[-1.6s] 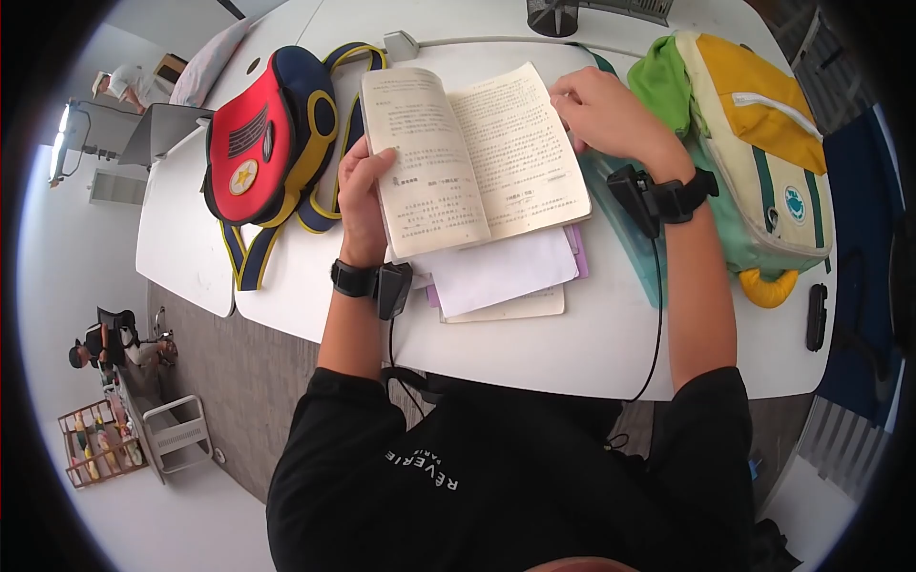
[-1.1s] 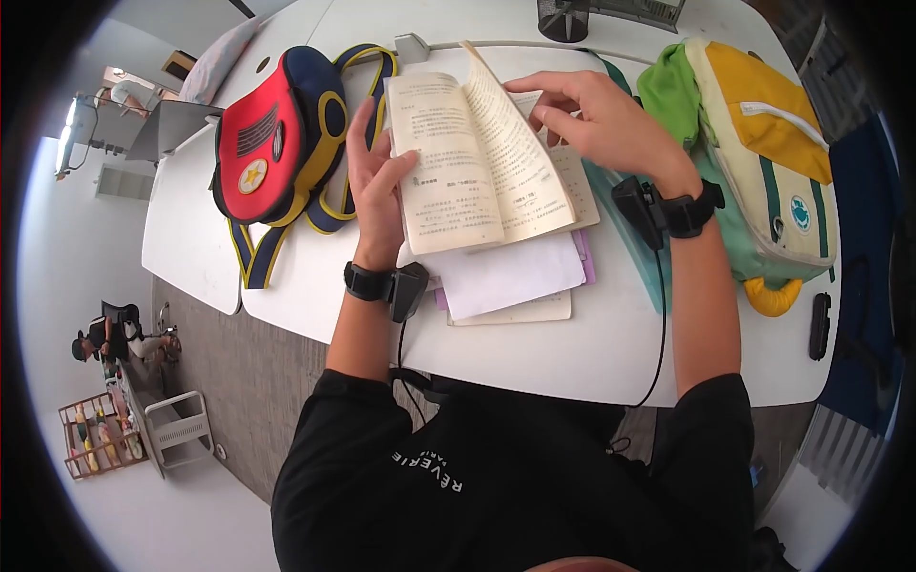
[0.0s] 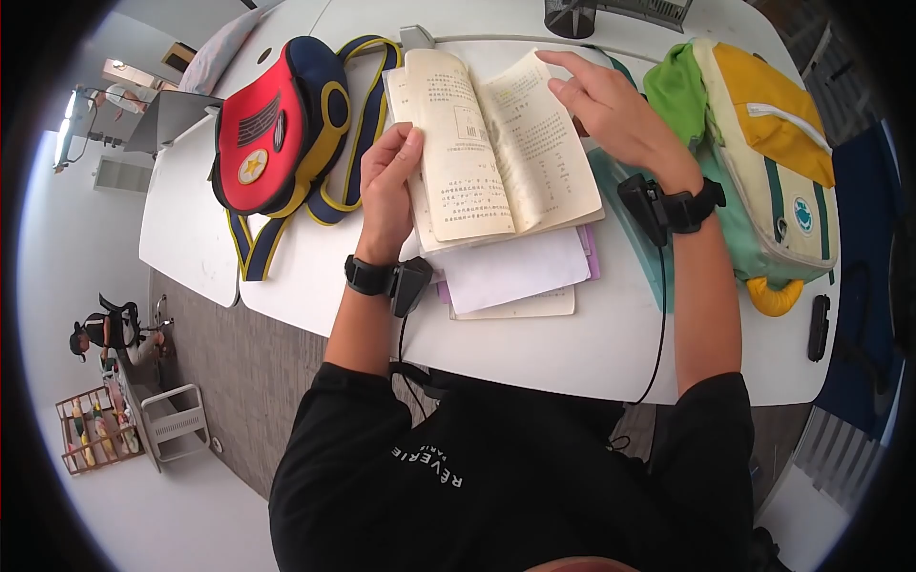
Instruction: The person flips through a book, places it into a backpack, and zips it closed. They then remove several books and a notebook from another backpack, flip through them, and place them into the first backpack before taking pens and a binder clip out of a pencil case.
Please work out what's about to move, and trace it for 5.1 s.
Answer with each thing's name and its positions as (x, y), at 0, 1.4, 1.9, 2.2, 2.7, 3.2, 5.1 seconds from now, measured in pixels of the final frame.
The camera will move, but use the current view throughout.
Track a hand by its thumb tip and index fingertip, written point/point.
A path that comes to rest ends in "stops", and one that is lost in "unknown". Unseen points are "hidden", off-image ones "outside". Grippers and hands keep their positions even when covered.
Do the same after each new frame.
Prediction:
right hand: (556, 84)/(544, 64) (564, 96)/(553, 80) (557, 96)/(546, 81) (554, 99)/(541, 83) (560, 91)/(548, 65) (573, 104)/(543, 76) (562, 95)/(542, 75)

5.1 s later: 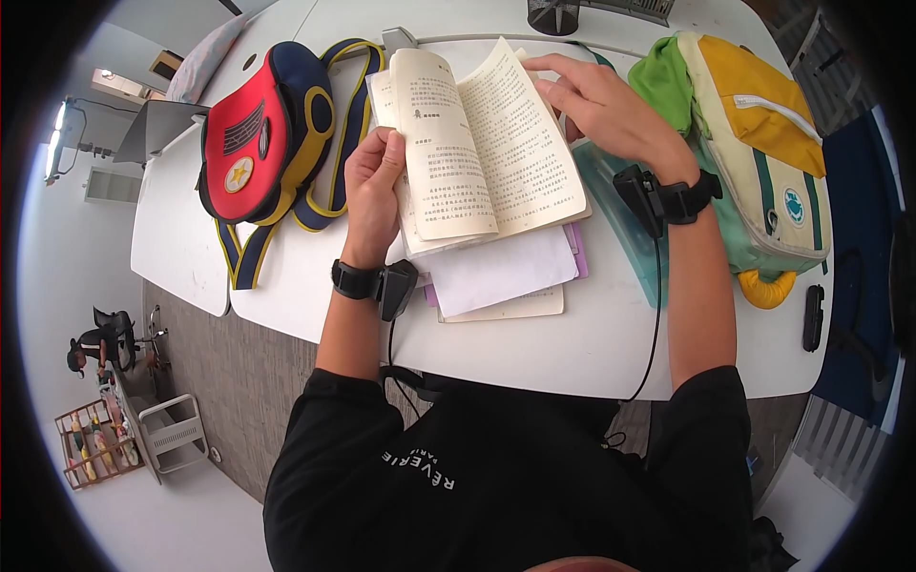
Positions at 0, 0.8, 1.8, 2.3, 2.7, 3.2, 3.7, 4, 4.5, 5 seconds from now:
right hand: (545, 93)/(524, 73) (552, 110)/(525, 85) (543, 105)/(527, 87) (550, 106)/(524, 71) (545, 113)/(524, 86) (542, 115)/(526, 88) (543, 115)/(527, 88) (541, 104)/(530, 93) (545, 115)/(560, 120) (541, 115)/(571, 120)

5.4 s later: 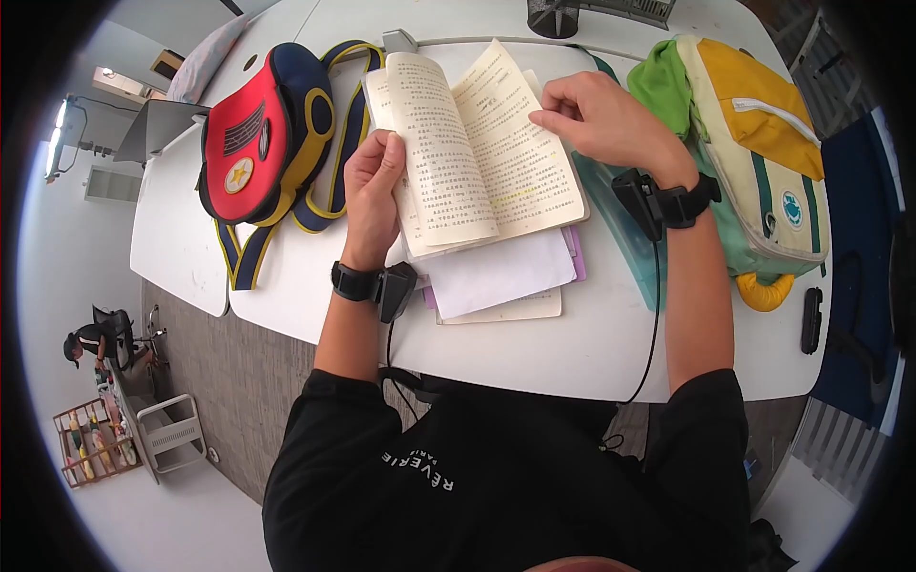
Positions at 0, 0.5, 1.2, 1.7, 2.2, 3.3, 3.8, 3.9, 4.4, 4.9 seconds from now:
right hand: (538, 116)/(565, 122) (482, 173)/(448, 145) (490, 173)/(453, 134) (491, 173)/(458, 131) (541, 106)/(516, 61) (551, 102)/(531, 77) stops

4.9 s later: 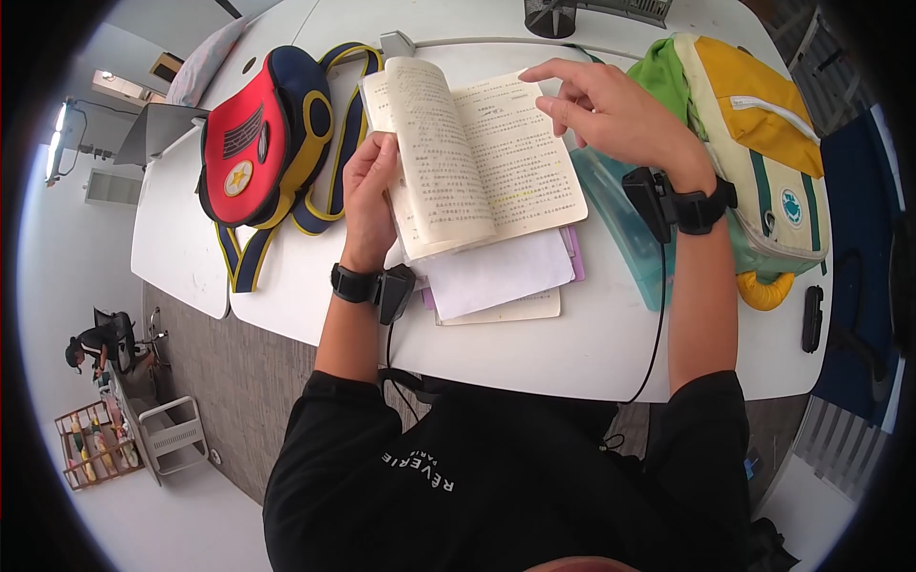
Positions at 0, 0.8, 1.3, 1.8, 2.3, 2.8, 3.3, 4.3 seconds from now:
worn paperback book with highlighted text: (472, 157) (473, 161) (498, 157) (503, 160) (494, 156) (454, 192) (458, 180) (474, 188)
left hand: (387, 140)/(407, 149) (407, 153)/(413, 115) (363, 144)/(375, 92) (382, 142)/(395, 132) (382, 149)/(370, 126) (401, 144)/(390, 120) (399, 141)/(390, 121) (432, 221)/(447, 206)
right hand: (546, 102)/(526, 81) (541, 106)/(521, 77) (543, 83)/(526, 60) (540, 129)/(537, 86) (533, 137)/(525, 69) (501, 167)/(489, 123) (608, 207)/(615, 154) (532, 204)/(559, 180)

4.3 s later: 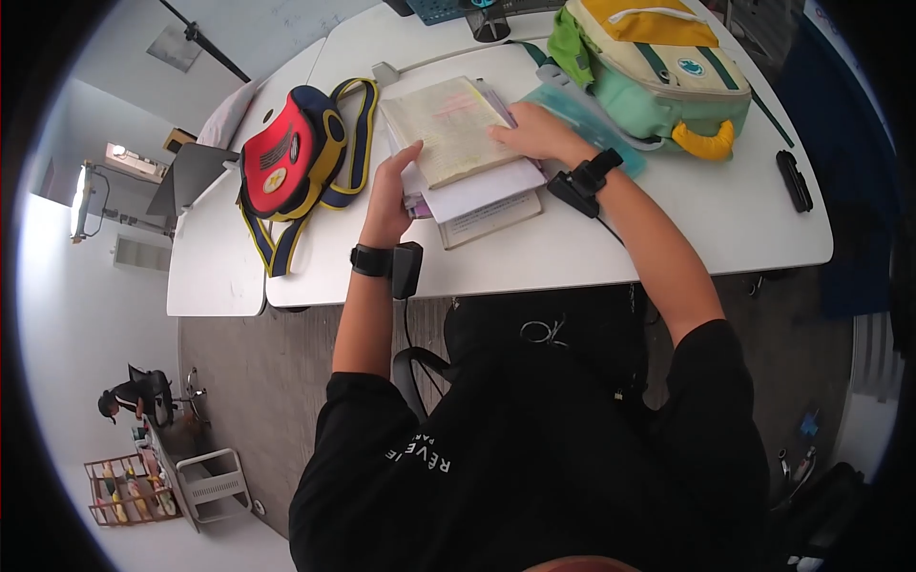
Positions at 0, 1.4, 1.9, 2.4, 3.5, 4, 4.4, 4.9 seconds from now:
worn paperback book with highlighted text: (447, 132) (469, 112) (468, 113) (467, 113) (470, 117) (517, 67) (476, 155) (495, 138)
clear folder with white papers: (472, 189) (388, 91) (382, 95) (370, 96) (296, 131) (278, 139) (283, 129) (420, 149)
purple book: (508, 129) hidden hidden hidden (401, 155) (431, 79) (429, 198) (432, 220)
left hand: (417, 147)/(430, 148) (373, 117)/(327, 91) (328, 80)/(331, 78) (308, 95)/(312, 99) (211, 185)/(216, 185) (196, 213)/(200, 213) (204, 206)/(215, 198) (335, 129)/(349, 134)
right hand: (491, 136)/(513, 124) (490, 111)/(490, 77) (493, 115)/(492, 80) (493, 110)/(489, 82) (489, 123)/(484, 97) (538, 49)/(522, 51) (483, 133)/(484, 133) (513, 82)/(520, 115)

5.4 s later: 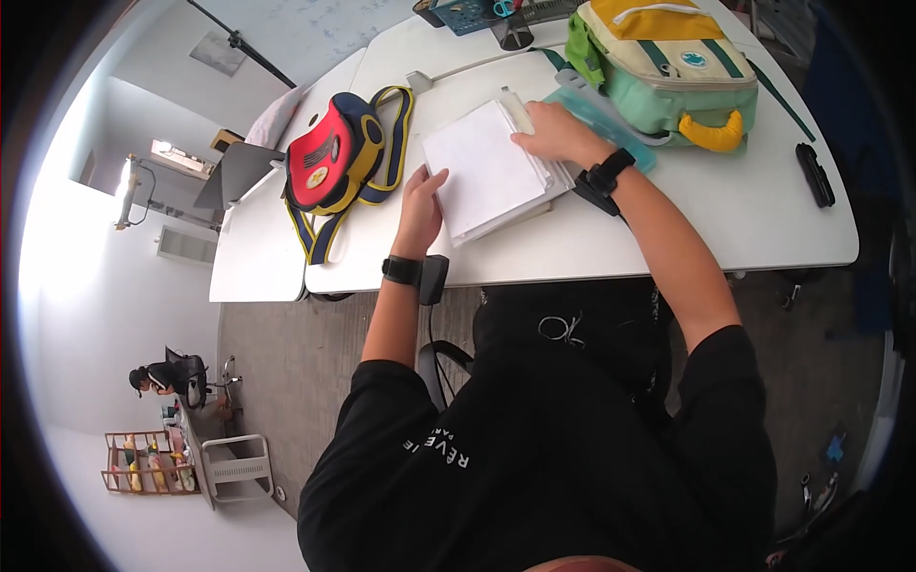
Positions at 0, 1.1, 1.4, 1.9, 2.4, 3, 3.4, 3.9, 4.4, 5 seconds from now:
clear folder with white papers: (490, 169) (492, 163) (491, 163) (496, 154) (492, 151) (365, 198) (344, 184) (331, 202) (337, 194) (336, 206)
red and navy backpack with yellow trim: (331, 154) (333, 153) (337, 169) (336, 186) (321, 187) (291, 185) (301, 211) (298, 218) (296, 209) (307, 198)
left hand: (442, 168)/(442, 157) (298, 150)/(295, 153) (285, 143)/(280, 143) (305, 194)/(296, 184) (268, 175)/(269, 179) (266, 166)/(269, 163) (276, 173)/(278, 165) (280, 194)/(268, 194) (268, 203)/(268, 202) (316, 214)/(307, 201)
right hand: (516, 136)/(536, 127) (522, 136)/(550, 128) (522, 144)/(550, 141) (536, 111)/(547, 109) (532, 122)/(527, 112) (372, 146)/(370, 156) (348, 148)/(350, 143) (351, 196)/(345, 191) (373, 189)/(375, 184) (376, 214)/(370, 197)

